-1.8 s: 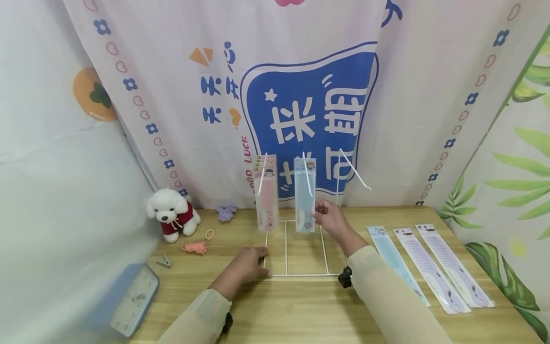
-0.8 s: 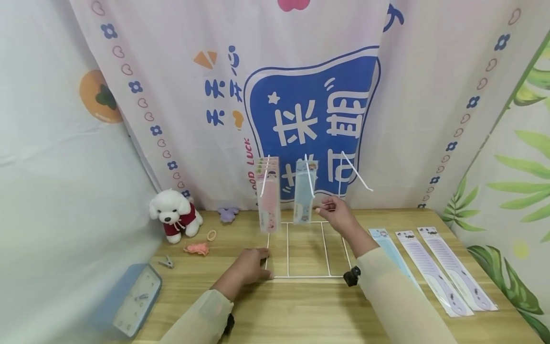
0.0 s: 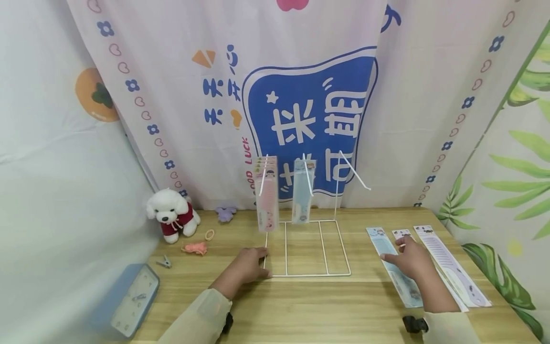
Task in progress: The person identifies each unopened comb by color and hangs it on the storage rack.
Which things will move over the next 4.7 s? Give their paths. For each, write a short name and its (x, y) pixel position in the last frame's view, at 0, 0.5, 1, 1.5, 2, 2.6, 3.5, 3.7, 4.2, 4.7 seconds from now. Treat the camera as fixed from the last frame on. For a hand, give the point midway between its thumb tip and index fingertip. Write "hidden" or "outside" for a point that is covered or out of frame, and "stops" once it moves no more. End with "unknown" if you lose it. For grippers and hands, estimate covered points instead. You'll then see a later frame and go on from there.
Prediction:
blue packaged comb: (393, 266) (393, 264) (389, 256) (395, 228) (374, 235) (318, 233) (311, 219) (308, 210) (305, 202) (304, 198)
right hand: (381, 249) (386, 264) (385, 247) (386, 231) (364, 241) (314, 241) (310, 223) (306, 214) (304, 207) (304, 205)

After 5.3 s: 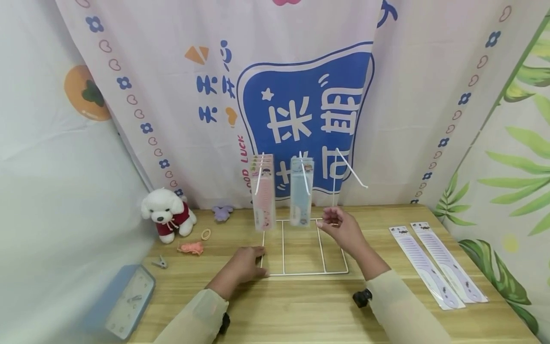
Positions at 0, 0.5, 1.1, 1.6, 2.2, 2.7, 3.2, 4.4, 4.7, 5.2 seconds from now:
purple packaged comb: (425, 266) (425, 266) (420, 261) (402, 259) (388, 239) (384, 227) (364, 224) (341, 196) (339, 192) (337, 190)
right hand: (314, 217) (378, 238) (413, 258) (395, 258) (385, 233) (384, 231) (366, 229) (341, 195) (338, 193) (336, 191)

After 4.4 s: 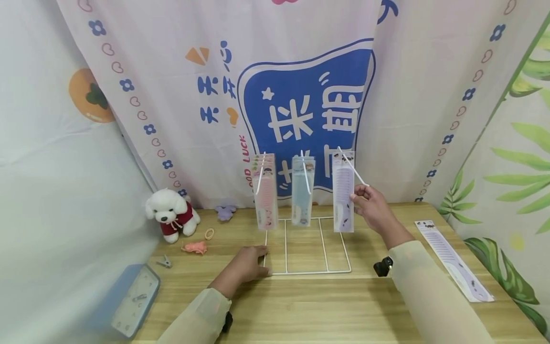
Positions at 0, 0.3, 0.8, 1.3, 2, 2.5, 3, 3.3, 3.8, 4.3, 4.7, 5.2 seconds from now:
purple packaged comb: (344, 195) (341, 191) (339, 189) (339, 187) stops
purple packaged comb: (452, 259) (452, 259) (452, 259) (452, 259) (452, 259) (439, 247) (440, 249) (436, 251) (432, 253) (421, 258) (405, 231) (384, 225)
right hand: (343, 194) (340, 192) (338, 189) (341, 192) (410, 237) (433, 249) (436, 254) (431, 256) (429, 255) (418, 247) (404, 229) (385, 230)

